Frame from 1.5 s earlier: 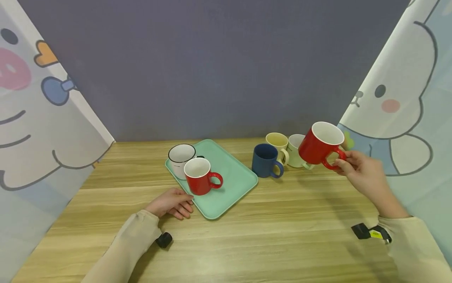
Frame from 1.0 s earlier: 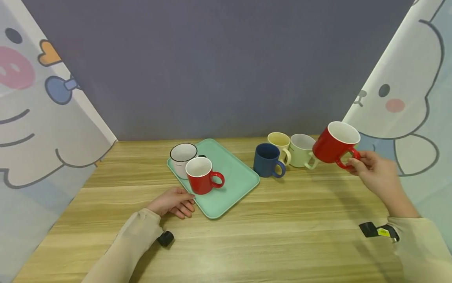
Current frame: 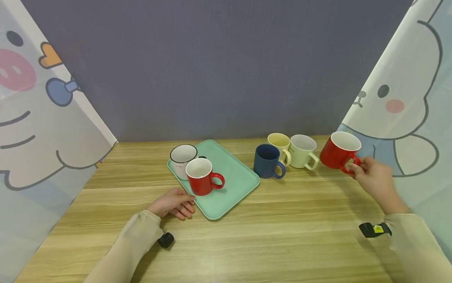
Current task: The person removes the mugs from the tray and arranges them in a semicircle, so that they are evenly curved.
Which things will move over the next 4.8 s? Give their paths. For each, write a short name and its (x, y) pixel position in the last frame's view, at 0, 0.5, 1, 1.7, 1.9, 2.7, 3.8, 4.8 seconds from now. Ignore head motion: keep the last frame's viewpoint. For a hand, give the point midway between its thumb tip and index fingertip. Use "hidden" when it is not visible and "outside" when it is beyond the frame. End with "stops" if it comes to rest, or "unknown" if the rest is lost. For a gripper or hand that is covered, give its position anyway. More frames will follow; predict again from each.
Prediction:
red mug with white interior: (340, 151) (334, 157) (330, 160) stops
right hand: (359, 168) (353, 173) (346, 175) (341, 177) (339, 176) (352, 164) (286, 164) (229, 182)

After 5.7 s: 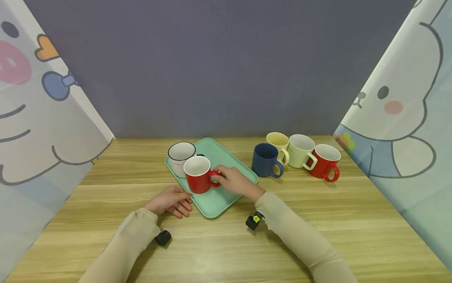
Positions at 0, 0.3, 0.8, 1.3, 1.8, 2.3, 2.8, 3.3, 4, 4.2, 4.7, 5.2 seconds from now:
red mug with white interior: (198, 175) (198, 174) (198, 174) (200, 173) (208, 170) (216, 167) (231, 158) (251, 152) (276, 149) (282, 148) (302, 147) (320, 149)
right hand: (210, 180) (211, 181) (212, 181) (215, 182) (223, 179) (231, 176) (249, 169) (269, 164) (296, 161) (302, 162) (321, 162) (341, 163)

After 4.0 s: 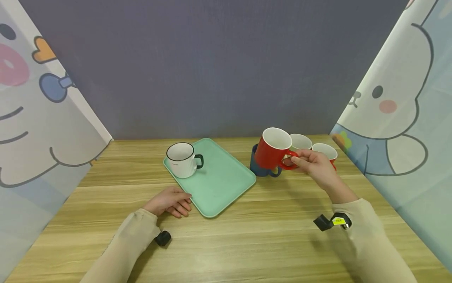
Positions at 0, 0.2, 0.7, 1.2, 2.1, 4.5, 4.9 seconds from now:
red mug with white interior: (273, 149) (279, 148) (298, 146) (316, 148) (345, 155) (343, 177) (341, 177)
right hand: (293, 161) (299, 161) (318, 161) (337, 162) (368, 171) (357, 195) (353, 196)

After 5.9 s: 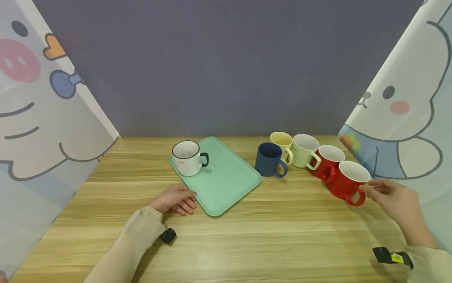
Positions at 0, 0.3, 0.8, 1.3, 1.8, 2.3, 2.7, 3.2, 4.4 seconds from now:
white mug with black rim and handle: (187, 158) (187, 158) (187, 158) (187, 158) (187, 158) (187, 158) (187, 158) (188, 159) (202, 158)
right hand: (372, 190) (359, 176) (300, 168) (253, 170) (226, 168) (211, 164) (202, 158) (197, 162) (205, 168)

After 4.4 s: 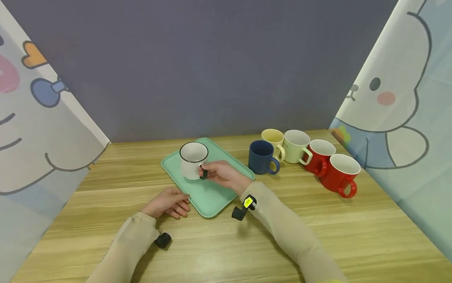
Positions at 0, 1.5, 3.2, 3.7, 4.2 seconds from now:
white mug with black rim and handle: (194, 160) (238, 177) (308, 190) (325, 197) hidden
right hand: (197, 170) (256, 190) (338, 204) (359, 212) unknown

